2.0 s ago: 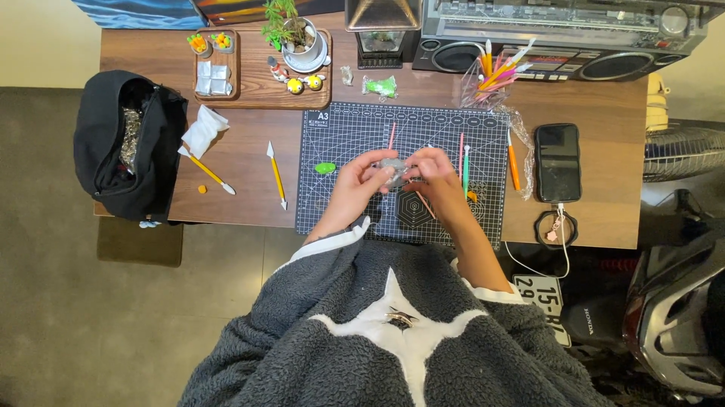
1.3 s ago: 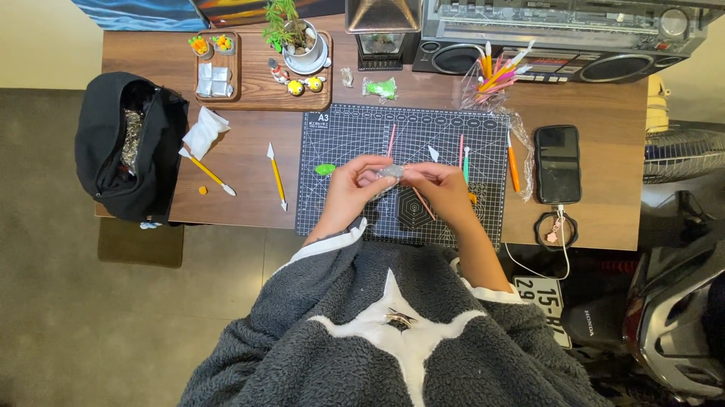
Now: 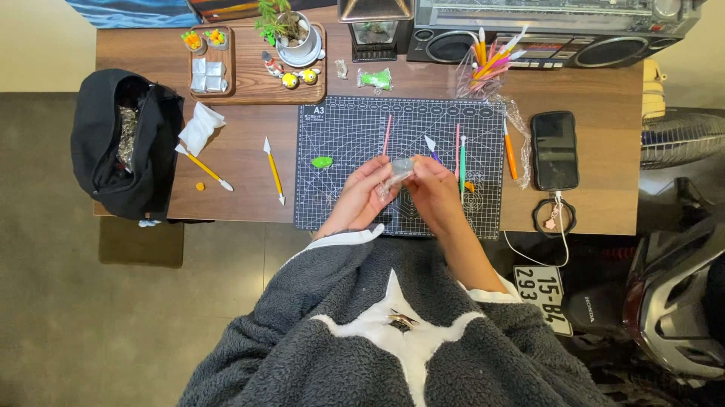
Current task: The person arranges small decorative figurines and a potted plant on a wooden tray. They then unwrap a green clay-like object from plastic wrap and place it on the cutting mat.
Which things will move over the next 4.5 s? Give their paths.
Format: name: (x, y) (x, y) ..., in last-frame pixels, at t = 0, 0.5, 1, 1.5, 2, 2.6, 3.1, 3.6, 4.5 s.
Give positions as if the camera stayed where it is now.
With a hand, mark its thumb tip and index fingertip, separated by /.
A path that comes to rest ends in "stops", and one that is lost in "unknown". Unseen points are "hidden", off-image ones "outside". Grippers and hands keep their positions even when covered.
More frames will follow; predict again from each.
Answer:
small gray clay lump in plastic wrap: (400, 170) (412, 175) (406, 162) (402, 168) (396, 168) (407, 160) (398, 169) (403, 194) (387, 194)
left hand: (389, 168)/(391, 158) (406, 170)/(402, 162) (398, 157)/(393, 151) (396, 166)/(390, 157) (399, 171)/(391, 156) (404, 171)/(402, 155) (396, 174)/(395, 161) (395, 203)/(401, 186) (385, 200)/(380, 188)
right hand: (416, 163)/(410, 157) (426, 177)/(426, 171) (421, 166)/(419, 165) (411, 171)/(406, 167) (404, 170)/(404, 171) (409, 169)/(416, 156) (397, 184)/(393, 179) (406, 187)/(408, 194) (385, 179)/(384, 179)

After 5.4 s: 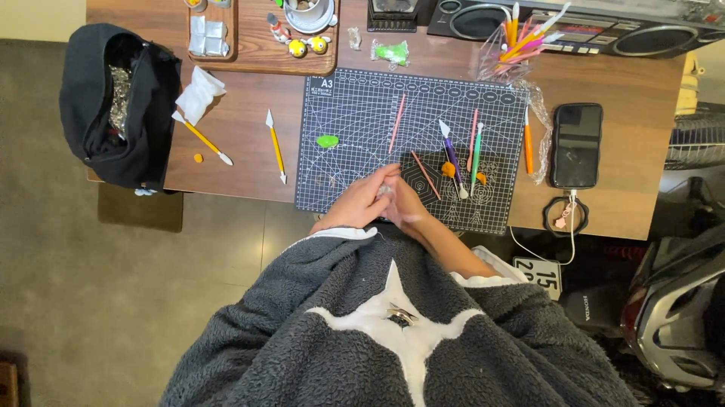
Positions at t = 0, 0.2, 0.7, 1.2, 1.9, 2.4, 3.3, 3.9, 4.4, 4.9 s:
small gray clay lump in plastic wrap: (385, 193) (372, 185) (339, 164) (302, 141) stops
clear plastic wrap sheet: (543, 127) (543, 127) (543, 127) (533, 101) (587, 113) (436, 174) (425, 167) (408, 163) (405, 159) (390, 161)
left hand: (386, 202)/(399, 167) (372, 190)/(389, 169) (288, 128)/(310, 144) (316, 136)/(284, 116) (447, 141)/(453, 112) (433, 165)/(434, 166) (409, 165)/(415, 165) (391, 150)/(394, 153) (381, 149)/(387, 149) (367, 147)/(376, 145)
right hand: (380, 177)/(373, 182) (376, 174)/(363, 183) (408, 158)/(396, 160) (535, 109)/(542, 100) (576, 134)/(570, 126) (447, 171)/(441, 164) (447, 161)/(446, 161) (428, 159)/(422, 157) (415, 164)/(407, 161) (411, 162)/(401, 161)

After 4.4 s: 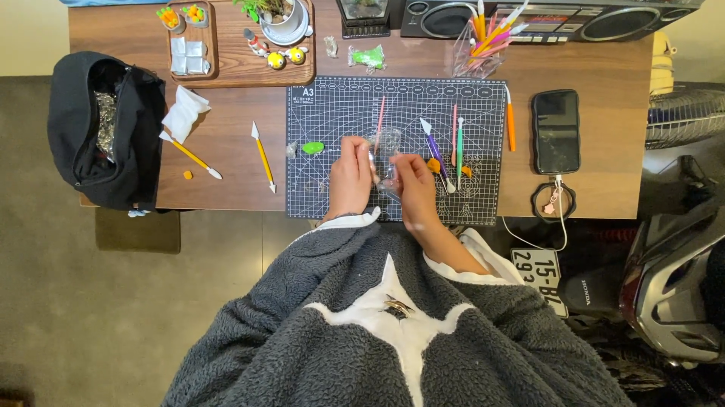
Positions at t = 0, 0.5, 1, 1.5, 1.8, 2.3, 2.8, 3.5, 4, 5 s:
clear plastic wrap sheet: (385, 156) (370, 159) (376, 160) (358, 166) (356, 163) (348, 160) (330, 157) (322, 160) (323, 160) (333, 160)
left hand: (361, 148)/(367, 148) (348, 148)/(357, 145) (357, 147)/(361, 148) (349, 150)/(356, 150) (344, 149)/(351, 149) (330, 144)/(340, 145) (307, 147)/(318, 146) (298, 148)/(312, 147) (298, 146)/(313, 147) (312, 145)/(323, 144)
right hand: (397, 161)/(389, 158) (391, 158)/(382, 158) (398, 156)/(389, 158) (368, 160)/(361, 170) (365, 161)/(356, 176) (367, 168)/(362, 181) (449, 163)/(457, 156) (430, 177)/(442, 153) (436, 173)/(443, 155) (423, 159)/(424, 166)

